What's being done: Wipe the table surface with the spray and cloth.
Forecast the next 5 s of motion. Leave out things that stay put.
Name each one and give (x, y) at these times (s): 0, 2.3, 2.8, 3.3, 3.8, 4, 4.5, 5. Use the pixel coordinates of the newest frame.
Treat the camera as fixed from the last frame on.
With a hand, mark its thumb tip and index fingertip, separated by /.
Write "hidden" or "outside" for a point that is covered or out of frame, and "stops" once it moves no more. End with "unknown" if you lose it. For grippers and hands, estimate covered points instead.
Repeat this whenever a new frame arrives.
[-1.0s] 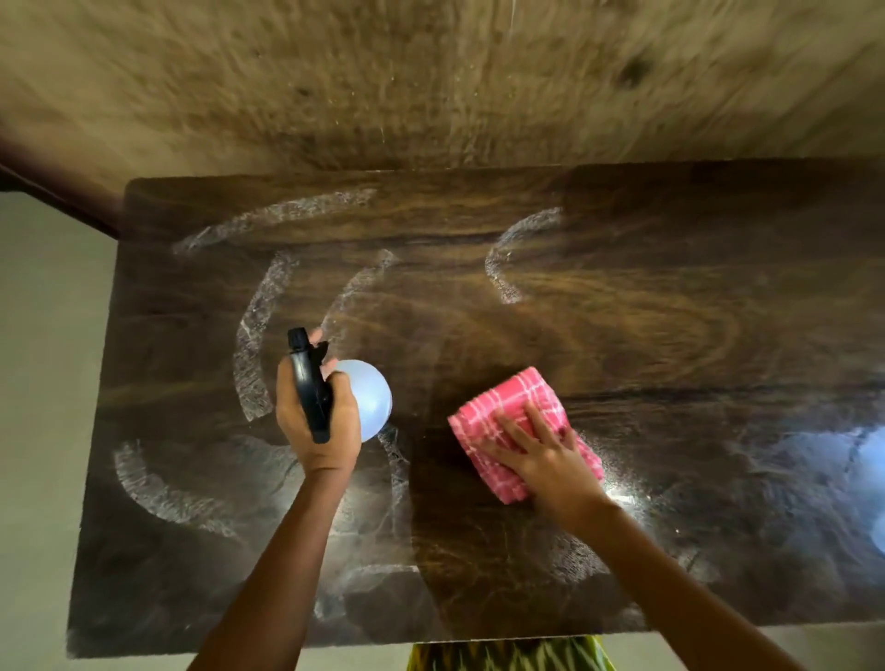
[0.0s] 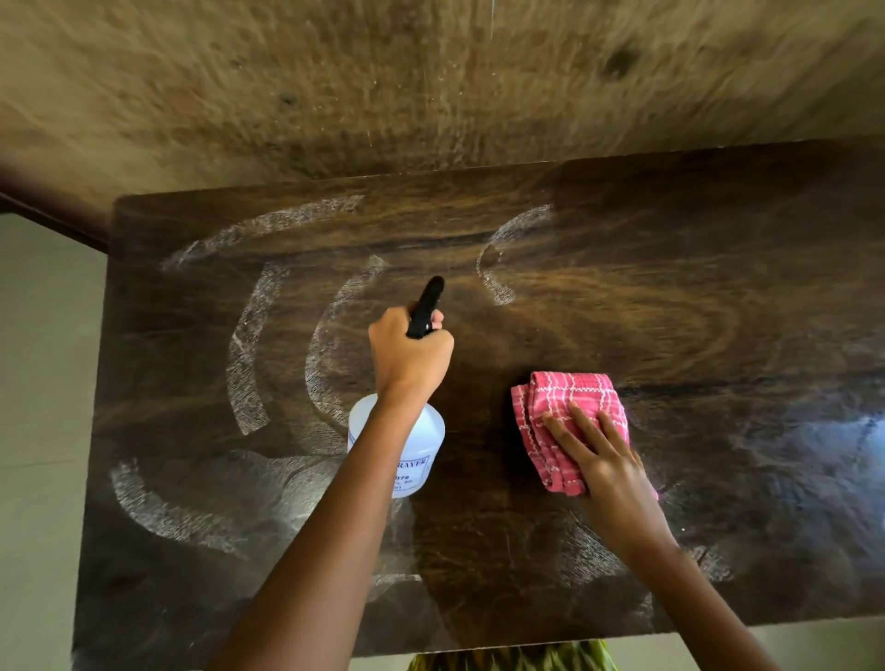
white spray bottle with black trigger: (404, 408) hidden hidden (327, 262) (327, 289) (298, 361) (260, 490) (251, 506)
pink checked cloth: (570, 430) (596, 218) (526, 245) (459, 271) (450, 342) (537, 375) (510, 468) (476, 516)
right hand: (567, 498)/(547, 417) (595, 259)/(559, 193) unknown

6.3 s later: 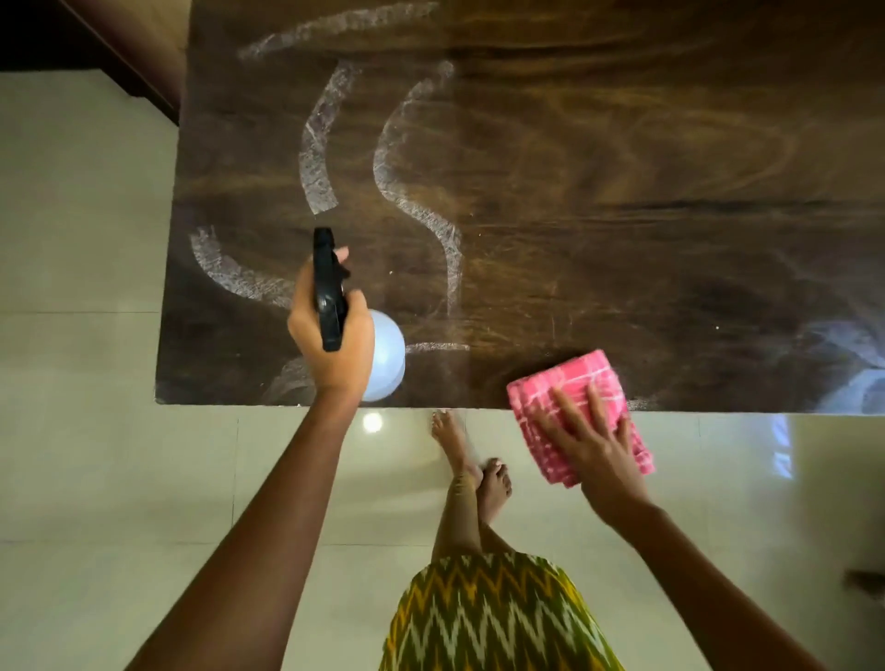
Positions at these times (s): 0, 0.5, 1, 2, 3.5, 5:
white spray bottle with black trigger: (357, 332) (366, 499) (356, 537) (281, 361) (224, 299) (230, 303)
pink checked cloth: (577, 418) (550, 412) (571, 378) (545, 341) (397, 358) (471, 215)
left hand: (350, 289)/(343, 243) (394, 421)/(403, 418) (385, 462)/(393, 455) (275, 317)/(279, 290) (200, 264)/(210, 249) (204, 268)/(217, 267)
right hand: (583, 497)/(541, 413) (548, 446)/(526, 385) (561, 437)/(553, 369) (540, 388)/(528, 322) (398, 420)/(357, 357) (464, 259)/(434, 189)

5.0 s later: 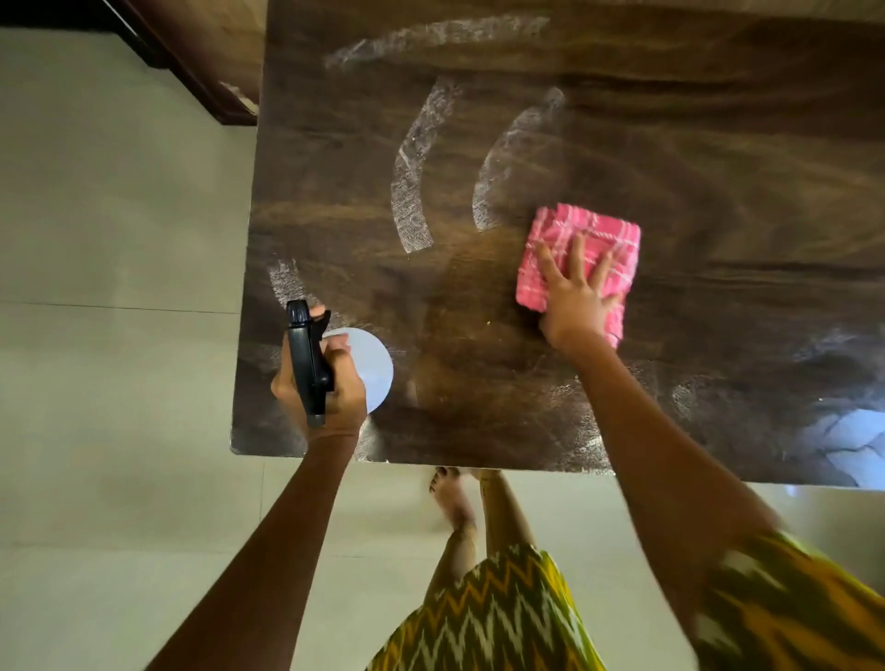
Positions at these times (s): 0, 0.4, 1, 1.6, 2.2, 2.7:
white spray bottle with black trigger: (340, 368) (340, 367) (339, 364) (356, 322) (438, 317) (425, 276)
pink checked cloth: (579, 267) (565, 302) (544, 354) (511, 313) (602, 304) (602, 302)

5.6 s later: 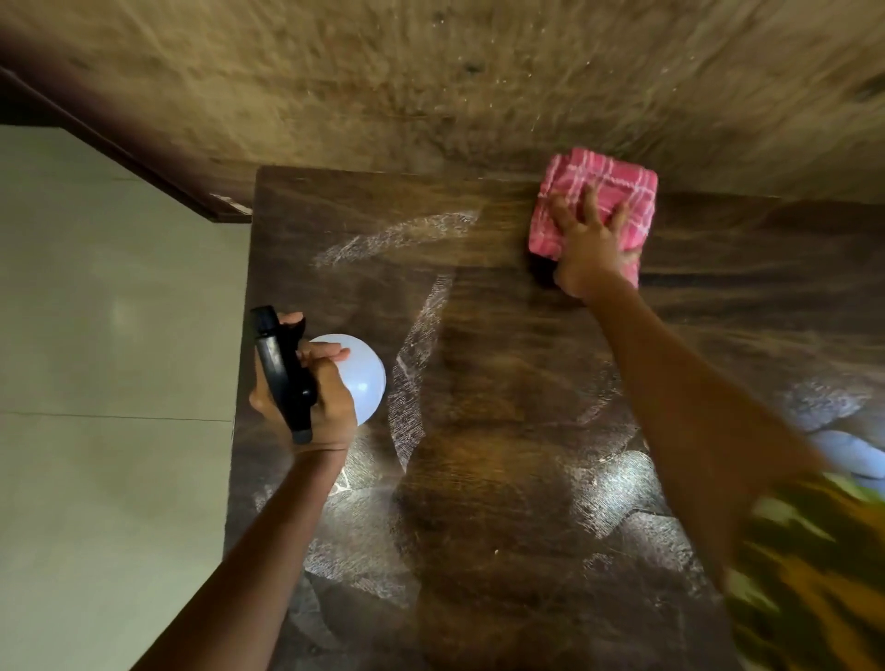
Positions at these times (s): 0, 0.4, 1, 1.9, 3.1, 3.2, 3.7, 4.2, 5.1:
white spray bottle with black trigger: hidden hidden (322, 376) (301, 486) (277, 602) (275, 600) (281, 592) outside outside
pink checked cloth: (593, 213) (574, 260) (546, 330) (512, 375) (513, 524) (495, 591) (501, 619) (523, 663) outside

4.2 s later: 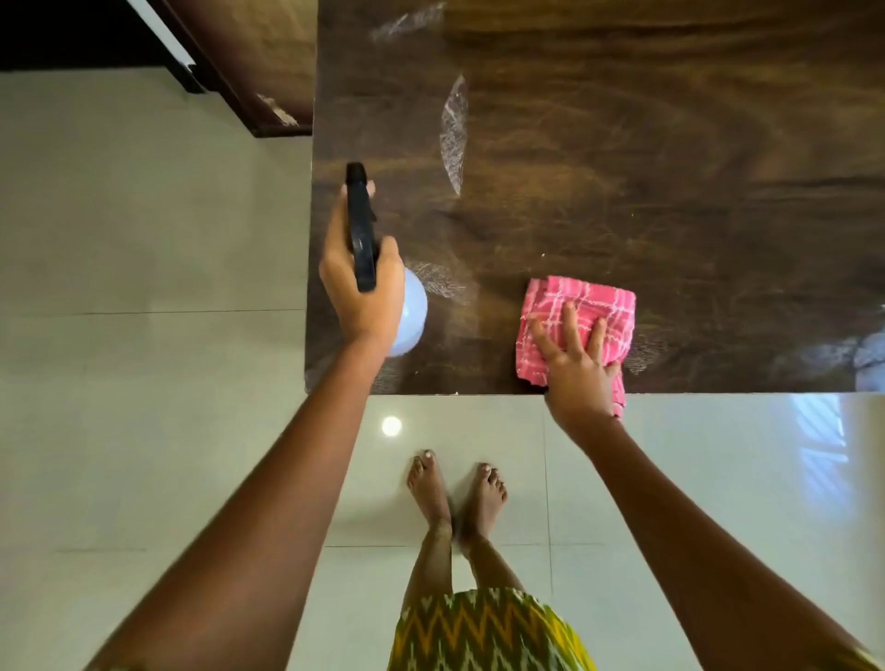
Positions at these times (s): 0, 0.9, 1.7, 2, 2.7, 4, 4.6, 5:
white spray bottle with black trigger: (378, 281) (358, 527) (326, 449) (267, 436) (231, 429) (185, 421) (227, 336) (262, 323)
pink checked cloth: (575, 335) (570, 388) (572, 361) (455, 369) (458, 385) (430, 317) (483, 275) (509, 335)
left hand: (383, 238)/(367, 194) (384, 439)/(392, 436) (330, 390)/(340, 367) (272, 399)/(266, 360) (233, 401)/(227, 365) (187, 397)/(178, 359) (232, 293)/(204, 265) (271, 279)/(263, 262)
right hand: (554, 370)/(536, 307) (558, 454)/(557, 384) (563, 421)/(558, 354) (441, 416)/(425, 347) (479, 448)/(426, 386) (433, 362)/(393, 297) (474, 321)/(450, 250) (518, 384)/(471, 319)

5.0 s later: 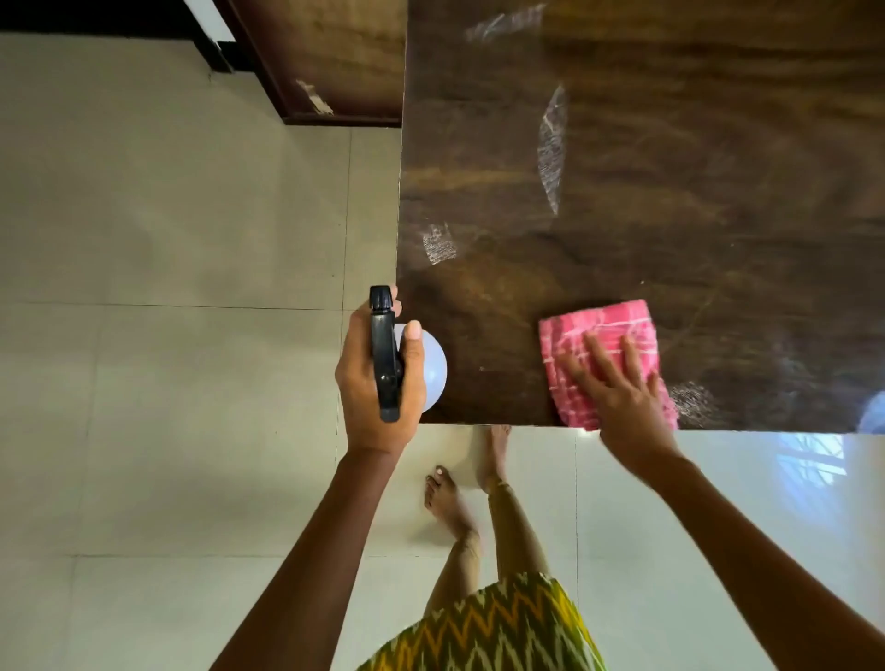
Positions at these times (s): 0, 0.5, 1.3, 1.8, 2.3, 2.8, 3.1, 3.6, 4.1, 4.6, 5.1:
white spray bottle with black trigger: (401, 362) (398, 362) (399, 360) (399, 357) (398, 359) (411, 321) (422, 260) (424, 252) (446, 223) (457, 273) (439, 208)
pink checked cloth: (604, 365) (544, 359) (572, 249) (554, 263) (556, 293) (530, 287) (611, 202) (642, 234) (613, 252) (652, 228) (629, 218)
left hand: (420, 317)/(398, 292) (408, 314)/(389, 305) (407, 312)/(386, 316) (405, 309)/(386, 312) (403, 308)/(380, 309) (413, 279)/(400, 260) (432, 216)/(404, 207) (420, 214)/(404, 205) (460, 185)/(444, 161) (485, 189)/(485, 193) (464, 108)/(465, 121)
right hand: (609, 415)/(566, 347) (549, 405)/(504, 351) (569, 293)/(535, 224) (565, 301)/(513, 246) (568, 327)/(518, 281) (535, 332)/(490, 278) (593, 256)/(573, 183) (640, 280)/(605, 210) (613, 281)/(575, 227) (650, 286)/(637, 210) (628, 276)/(611, 202)

